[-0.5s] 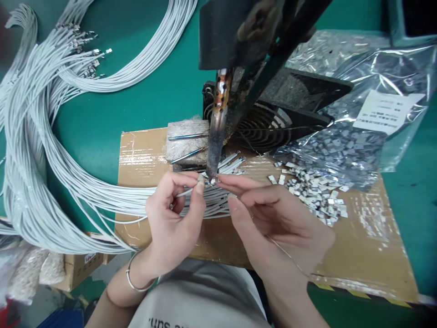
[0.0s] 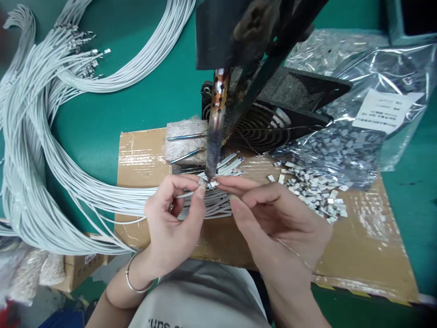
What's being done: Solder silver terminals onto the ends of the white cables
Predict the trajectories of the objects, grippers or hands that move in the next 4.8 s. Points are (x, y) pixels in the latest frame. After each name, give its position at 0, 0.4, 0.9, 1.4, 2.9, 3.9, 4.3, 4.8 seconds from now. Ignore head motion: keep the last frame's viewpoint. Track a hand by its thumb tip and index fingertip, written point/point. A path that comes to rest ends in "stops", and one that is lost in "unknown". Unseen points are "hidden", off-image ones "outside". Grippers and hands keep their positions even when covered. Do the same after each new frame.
right hand: (228, 198)/(238, 211) (228, 199)/(236, 212) (227, 197)/(235, 210) (227, 197)/(235, 209) (227, 195)/(233, 209) (225, 195)/(231, 208) stops

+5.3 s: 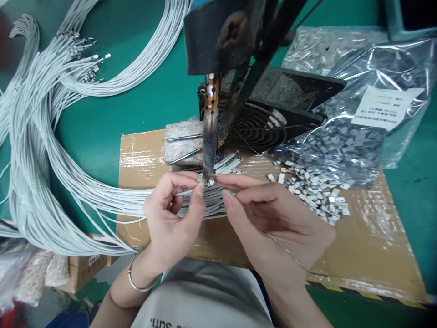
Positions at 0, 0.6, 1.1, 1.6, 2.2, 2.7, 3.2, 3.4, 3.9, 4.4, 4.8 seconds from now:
right hand: (224, 193)/(229, 206) (223, 195)/(227, 206) (223, 193)/(228, 203) (221, 195)/(228, 204) (222, 194)/(226, 202) (220, 194)/(222, 199) stops

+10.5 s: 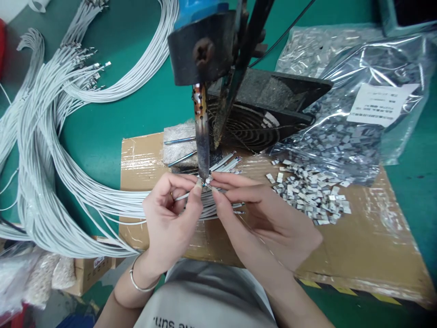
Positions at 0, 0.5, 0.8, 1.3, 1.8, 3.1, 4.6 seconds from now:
white cable with silver terminal: (182, 198) (183, 200) (189, 218) (189, 243) (196, 257) hidden hidden
white cable: hidden hidden hidden hidden hidden (200, 254) (186, 239)
thin solder wire: (263, 242) (264, 245) (262, 245) (273, 264) (312, 253) (330, 267) (283, 272)
small silver terminal: hidden hidden hidden hidden hidden (290, 223) (216, 238)
left hand: (200, 184)/(200, 192) (200, 190)/(199, 197) (205, 209)/(205, 216) (204, 232)/(207, 242) (212, 251)/(214, 260) (220, 254)/(222, 263) (211, 230)/(207, 242)
right hand: (215, 196)/(217, 201) (217, 198)/(222, 206) (224, 196)/(219, 205) (218, 209)/(223, 231) (346, 239)/(263, 219) (283, 218)/(276, 214) (220, 234)/(212, 239)

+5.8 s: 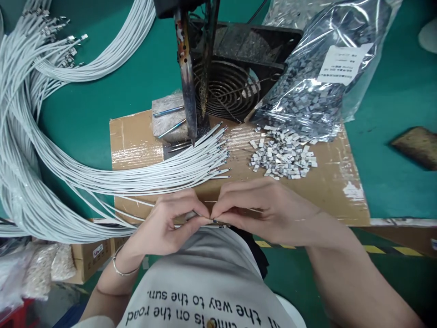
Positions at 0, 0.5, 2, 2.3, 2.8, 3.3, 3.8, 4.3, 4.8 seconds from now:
white cable: (188, 220) (184, 199) (181, 194) (183, 194) (182, 194) (181, 196) stops
thin solder wire: (263, 210) (265, 212) (253, 207) (256, 208) (285, 199) (259, 209) (261, 212) stops
small silver terminal: (216, 221) (210, 195) (204, 188) (207, 190) (227, 183) (205, 191) (205, 193) stops
left hand: (209, 217)/(210, 224) (202, 196)/(199, 204) (198, 185)/(195, 193) (198, 186)/(197, 195) (198, 190)/(196, 197) (197, 190)/(196, 198) (198, 191)/(197, 199) (197, 192)/(197, 199) (199, 194)/(199, 200)
right hand: (214, 211)/(212, 228) (212, 197)/(206, 199) (205, 190)/(202, 188) (208, 185)/(202, 187) (226, 178)/(223, 177) (210, 191)/(200, 190) (212, 192)/(198, 194) (211, 191)/(200, 192) (215, 192)/(205, 194)

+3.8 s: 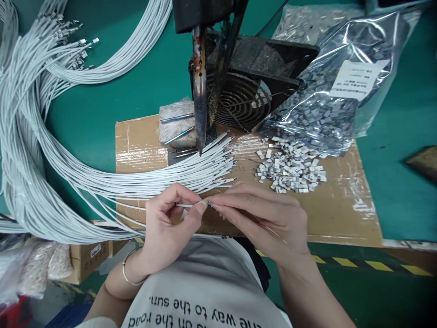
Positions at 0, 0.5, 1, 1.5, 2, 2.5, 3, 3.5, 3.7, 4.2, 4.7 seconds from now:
white cable: (184, 206) (184, 206) (186, 207) (184, 204) (184, 201) (184, 199) (179, 191) (177, 179) (178, 175) (177, 168) (177, 168)
thin solder wire: (269, 229) (268, 228) (272, 229) (279, 218) (267, 215) (263, 211) (272, 215) (261, 209) (260, 206) (264, 198) (264, 197)
small silver terminal: (210, 204) (210, 205) (212, 206) (223, 195) (212, 191) (209, 192) (206, 183) (204, 166) (204, 160) (204, 154) (205, 154)
left hand: (203, 200)/(202, 209) (201, 201)/(201, 209) (203, 203)/(203, 210) (200, 199)/(201, 204) (199, 197)/(200, 201) (200, 195)/(201, 199) (196, 185)/(195, 189) (194, 172)/(192, 177) (195, 167)/(192, 172) (194, 158)/(193, 164) (194, 158)/(192, 166)
right hand: (217, 203)/(203, 205) (216, 202)/(206, 202) (220, 203)/(211, 205) (223, 191)/(222, 192) (215, 187)/(212, 189) (212, 187)/(208, 189) (247, 180)/(236, 157) (220, 180)/(226, 188) (219, 177)/(225, 184) (219, 165)/(227, 175) (223, 164)/(228, 176)

